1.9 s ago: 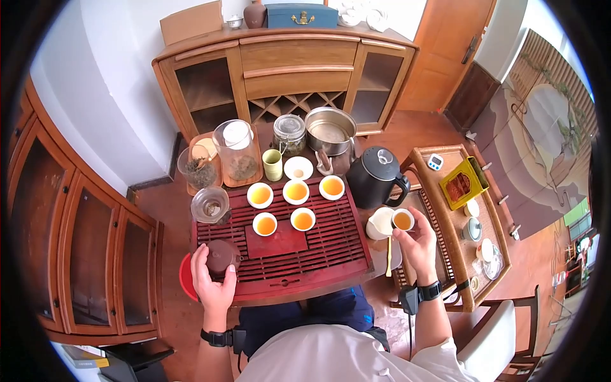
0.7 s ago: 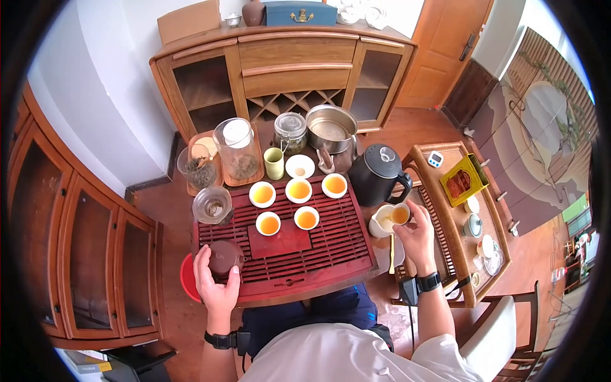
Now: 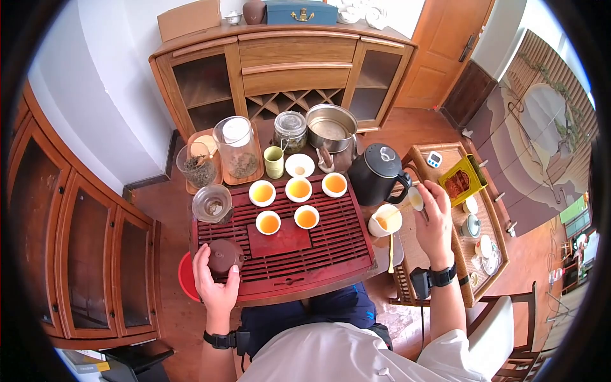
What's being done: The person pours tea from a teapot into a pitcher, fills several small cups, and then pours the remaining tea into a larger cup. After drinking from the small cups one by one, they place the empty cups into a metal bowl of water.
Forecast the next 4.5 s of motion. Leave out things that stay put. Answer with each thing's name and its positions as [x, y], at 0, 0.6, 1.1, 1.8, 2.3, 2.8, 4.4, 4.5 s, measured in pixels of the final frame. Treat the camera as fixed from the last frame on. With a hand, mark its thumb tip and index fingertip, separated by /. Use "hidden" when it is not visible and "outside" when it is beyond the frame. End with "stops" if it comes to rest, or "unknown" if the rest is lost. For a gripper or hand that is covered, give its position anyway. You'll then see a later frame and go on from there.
small white teacup: [416, 198] [398, 207] [342, 211] stops
small white teacup: [306, 217] [306, 217] [306, 217] [308, 219] [389, 215] [401, 217] [303, 215] [302, 216]
right hand: [418, 211]/[419, 186] [386, 220]/[401, 199] [338, 224]/[349, 202] [306, 231]/[316, 207] [379, 228]/[393, 203] [398, 231]/[406, 204] [309, 220]/[319, 191] [305, 221]/[315, 192]

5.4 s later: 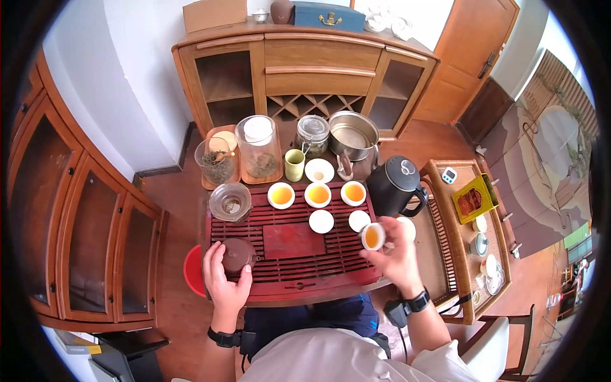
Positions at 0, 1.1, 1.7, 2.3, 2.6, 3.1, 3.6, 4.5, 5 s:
small white teacup: [373, 236] [414, 229] [415, 225] [334, 218] [281, 223] [276, 225] stops
thick-rimmed white teacup: [353, 193] [353, 193] [353, 193] [353, 193] [353, 193] [353, 193] [352, 192] [405, 210] [417, 229]
right hand: [362, 252]/[381, 219] [411, 243]/[422, 218] [422, 237]/[414, 217] [332, 232]/[342, 202] [284, 235]/[285, 208] [320, 200]/[335, 179] [343, 207]/[363, 192] [396, 224]/[410, 199] [412, 242]/[426, 219]

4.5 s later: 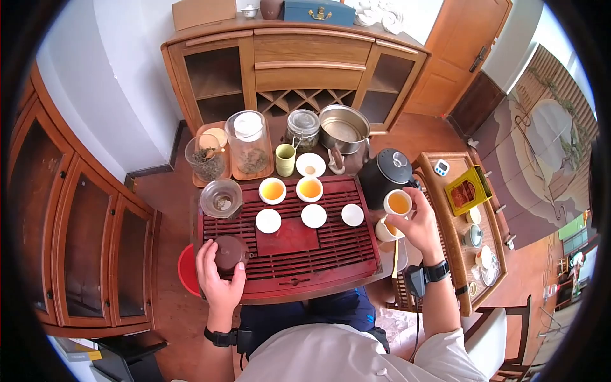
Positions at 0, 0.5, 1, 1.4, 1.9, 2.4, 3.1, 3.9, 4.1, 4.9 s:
thick-rimmed white teacup: [398, 202] [411, 222] [409, 217] [406, 217] [364, 185] [338, 185] [341, 185] stops
thick-rimmed white teacup: [309, 189] [309, 189] [309, 189] [309, 189] [309, 189] [309, 189] [323, 178] [406, 224] [407, 223] [409, 217]
right hand: [390, 217]/[403, 191] [406, 235]/[419, 211] [416, 228]/[413, 206] [413, 229]/[409, 210] [358, 196]/[375, 172] [328, 194]/[339, 168] [325, 199]/[327, 167] [399, 238]/[412, 214] [402, 237]/[415, 209] [412, 230]/[416, 205]

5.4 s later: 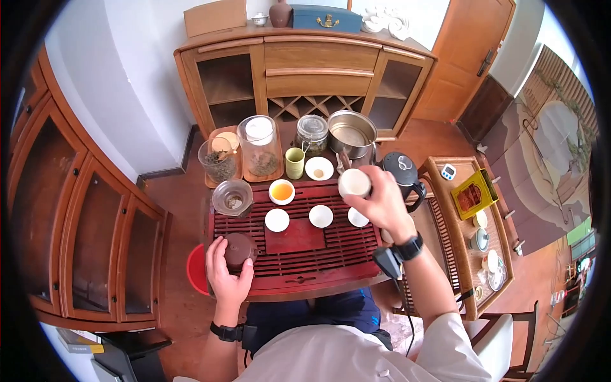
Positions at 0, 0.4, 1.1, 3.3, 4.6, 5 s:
thick-rimmed white teacup: [354, 184] [316, 185] hidden [318, 186] stops
thick-rimmed white teacup: [282, 192] [282, 192] [279, 192] [418, 209] [282, 184] [280, 190]
right hand: [348, 197]/[359, 172] [318, 194]/[326, 175] [290, 207]/[288, 183] [420, 222]/[424, 196] [283, 195]/[290, 173] [289, 201]/[292, 181]

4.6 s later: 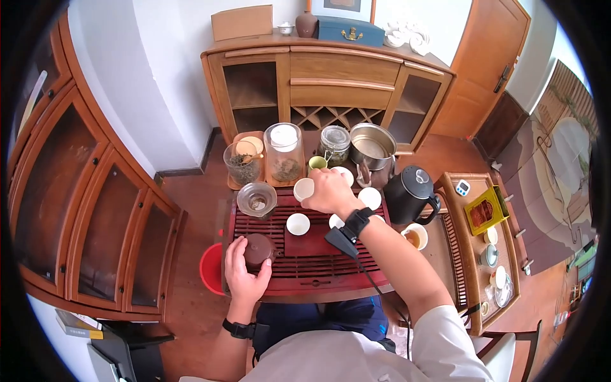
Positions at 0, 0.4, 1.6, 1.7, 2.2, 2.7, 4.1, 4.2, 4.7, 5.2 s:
thick-rimmed white teacup: [338, 195] [338, 195] [338, 195] [338, 195] [337, 194] [366, 130] [361, 145] [361, 145] [369, 133] [371, 131]
metal bowl: [372, 146] [372, 146] [372, 146] [372, 146] [372, 146] [372, 146] [372, 146] [372, 146] [379, 132] [377, 128]
right hand: [305, 201]/[313, 180] [310, 207]/[314, 188] [365, 211]/[371, 190] [365, 211]/[371, 191] [336, 206]/[346, 187] [362, 140]/[373, 129] [371, 155]/[371, 152] [371, 154]/[371, 152] [380, 142]/[381, 144] [398, 153]/[399, 153]

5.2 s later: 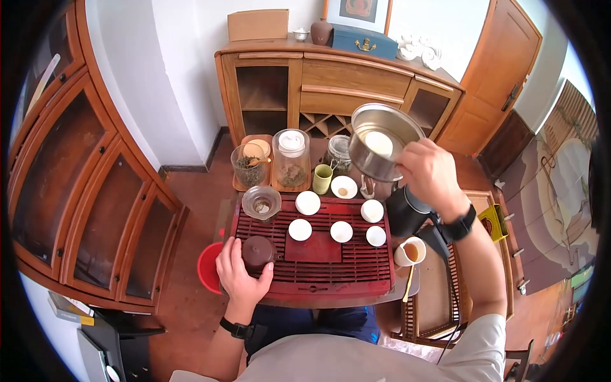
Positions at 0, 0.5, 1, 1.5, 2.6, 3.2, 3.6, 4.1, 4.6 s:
thick-rimmed white teacup: [372, 211] [372, 211] [372, 211] [370, 201] [288, 297] [290, 289] [303, 291] [317, 290] [316, 299]
thick-rimmed white teacup: [378, 144] [308, 263] [254, 301] [272, 305] [282, 312] [272, 318] [283, 320] [296, 313] [301, 317]
thick-rimmed white teacup: [307, 202] [307, 202] [307, 202] [307, 202] [307, 202] [307, 202] [305, 203] [289, 254] [277, 286]
metal bowl: [385, 141] [314, 241] [257, 281] [276, 286] [292, 288] [267, 294] [280, 296] [295, 290] [299, 293]
left hand: [263, 264]/[237, 240] [245, 262]/[269, 245] [217, 300]/[226, 276] [236, 304]/[244, 281] [255, 304]/[258, 280] [223, 304]/[237, 285] [233, 303]/[248, 285] [251, 293]/[264, 282] [259, 298]/[267, 282]
right hand: [403, 167]/[404, 167] [360, 295]/[349, 284] [362, 225]/[374, 207] [363, 212]/[376, 191] [297, 320]/[270, 297] [330, 209]/[325, 192] [311, 213]/[305, 191] [297, 269]/[289, 232] [292, 281]/[292, 253]

